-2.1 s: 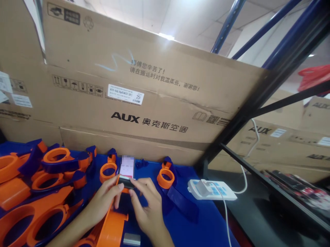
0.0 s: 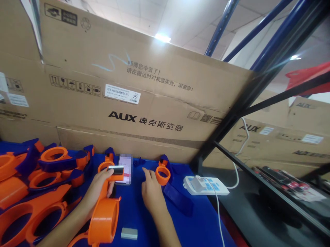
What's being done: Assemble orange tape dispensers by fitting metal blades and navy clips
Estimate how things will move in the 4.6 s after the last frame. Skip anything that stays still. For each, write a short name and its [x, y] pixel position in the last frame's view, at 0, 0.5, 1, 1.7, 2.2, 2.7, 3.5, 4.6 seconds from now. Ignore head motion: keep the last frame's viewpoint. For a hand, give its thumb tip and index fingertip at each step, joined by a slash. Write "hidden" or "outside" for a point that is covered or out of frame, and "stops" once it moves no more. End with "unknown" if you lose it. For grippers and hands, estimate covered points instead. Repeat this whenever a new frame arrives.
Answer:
orange tape dispenser body: [105, 206] [105, 206] [100, 202] [99, 203] [103, 208] [104, 209] [106, 210] hidden
black roller: [118, 171] [117, 171] [112, 167] [110, 166] [116, 171] [117, 172] [119, 175] hidden
small navy clip: [136, 163] [136, 163] [136, 163] [136, 163] hidden hidden [139, 177] [139, 180]
left hand: [114, 168]/[109, 188] [114, 169]/[109, 186] [107, 162]/[105, 185] [106, 162]/[105, 185] [111, 167]/[107, 188] unknown
right hand: [147, 181]/[143, 167] [149, 179]/[144, 171] [137, 181]/[139, 174] [137, 180]/[137, 168] [140, 181]/[135, 164] [137, 180]/[134, 165] [138, 177]/[137, 172] [140, 175]/[141, 165]

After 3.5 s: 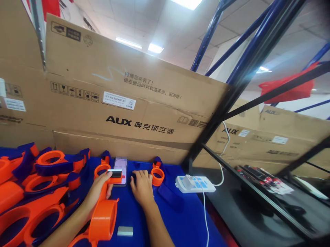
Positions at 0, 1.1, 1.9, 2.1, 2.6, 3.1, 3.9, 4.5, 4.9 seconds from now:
small navy clip: [134, 177] [135, 177] [129, 178] [127, 176] [130, 175] [125, 178] stops
right hand: [133, 177]/[132, 173] [135, 174]/[136, 165] [130, 177]/[134, 168] [126, 180]/[127, 173] [130, 177]/[139, 162] [126, 183]/[129, 167] [125, 182]/[125, 167] [127, 184]/[124, 171] [127, 185]/[123, 173]

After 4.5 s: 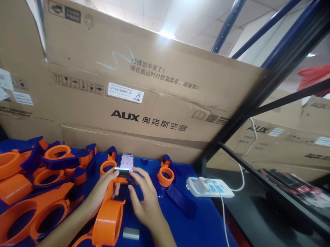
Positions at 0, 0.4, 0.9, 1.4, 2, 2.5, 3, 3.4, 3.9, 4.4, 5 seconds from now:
orange tape dispenser body: [109, 208] [109, 212] [108, 214] [109, 214] [110, 215] [113, 216] [116, 205] [119, 199] [122, 201] [125, 212] [118, 189]
black roller: [123, 174] [121, 175] [118, 177] [119, 178] [118, 183] [124, 185] [131, 175] [127, 178] [128, 185] [138, 183] hidden
small navy clip: [130, 178] [130, 180] [127, 182] [128, 181] [126, 188] [130, 195] [133, 186] [128, 191] [128, 200] [146, 192] [117, 157]
left hand: [120, 169]/[122, 179] [124, 180]/[124, 180] [124, 179]/[126, 175] [124, 181]/[126, 171] [123, 190]/[123, 163] [123, 192]/[126, 162] [127, 187]/[132, 166] [128, 195]/[129, 170] [127, 202]/[128, 172] [123, 201]/[130, 175] [113, 168]/[118, 159]
right hand: [132, 186]/[129, 172] [133, 188]/[129, 174] [132, 189]/[129, 175] [130, 190]/[128, 176] [132, 189]/[130, 173] [134, 190]/[132, 173] [138, 184]/[141, 169] [132, 194]/[139, 168] [131, 205]/[134, 173] [147, 192]/[135, 174] [146, 175]/[148, 171]

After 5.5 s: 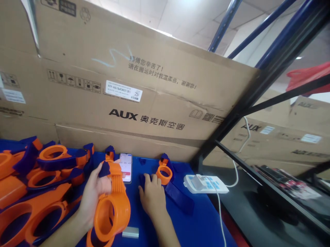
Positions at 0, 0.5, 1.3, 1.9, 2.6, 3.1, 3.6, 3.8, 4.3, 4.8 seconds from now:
orange tape dispenser body: [113, 200] [125, 198] [127, 191] [117, 180] [117, 180] [133, 186] [144, 177] [145, 178] [147, 179] [149, 179]
small navy clip: [105, 169] [117, 174] [116, 177] [116, 181] [116, 181] [133, 170] [146, 158] [148, 159] [154, 164] [155, 162]
long navy cover: [142, 181] [141, 179] [134, 180] [126, 189] [123, 190] [146, 176] [152, 172] [154, 171] [157, 174] hidden
left hand: [107, 163]/[122, 161] [119, 172]/[117, 161] [117, 171]/[115, 160] [119, 178]/[115, 163] [115, 179]/[109, 170] [109, 183]/[118, 162] [106, 169]/[115, 164] [105, 167]/[114, 165] [105, 168]/[112, 166] [129, 190]/[126, 194]
right hand: [144, 186]/[144, 175] [137, 181]/[135, 170] [133, 186]/[131, 172] [124, 200]/[127, 179] [122, 201]/[126, 184] [144, 179]/[140, 167] [153, 172]/[153, 165] [153, 172]/[155, 167] [156, 179]/[157, 172] [167, 171]/[166, 167]

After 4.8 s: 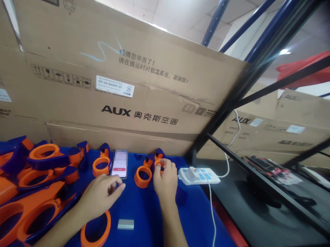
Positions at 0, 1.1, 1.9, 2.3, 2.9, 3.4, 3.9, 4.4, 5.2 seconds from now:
orange tape dispenser body: [96, 225] [96, 225] [106, 245] [121, 236] [111, 210] [106, 196] [101, 198] [104, 200] [107, 205]
metal blade: [126, 224] [126, 224] [126, 224] [126, 224] [123, 224] hidden hidden hidden [141, 175]
left hand: [124, 184]/[121, 188] [49, 244]/[59, 223] outside/[116, 234] [109, 235]/[104, 191] unknown
right hand: [161, 164]/[161, 161] [161, 164]/[160, 162] [123, 195]/[121, 178] [122, 190]/[117, 181] [125, 236]/[118, 221] [127, 202]/[120, 199] [126, 200]/[118, 190] [125, 197]/[122, 198] [136, 173]/[137, 172]

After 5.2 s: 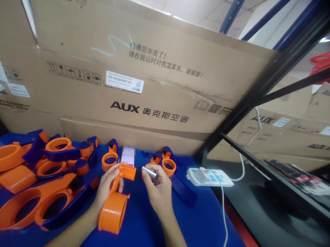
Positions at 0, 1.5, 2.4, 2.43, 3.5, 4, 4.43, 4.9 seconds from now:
metal blade: [149, 172] [144, 169] [143, 168] [143, 168] [134, 165] [131, 166] [129, 166] [126, 166]
black roller: [121, 183] [121, 183] [121, 183] [121, 183] [121, 183] [121, 183] [129, 189] [136, 172]
right hand: [144, 170]/[145, 169] [146, 168]/[146, 167] [144, 170]/[144, 174] [144, 171]/[144, 175] [142, 172]/[137, 172] [134, 178]/[130, 168] [129, 188]/[126, 186] [139, 176]/[137, 166]

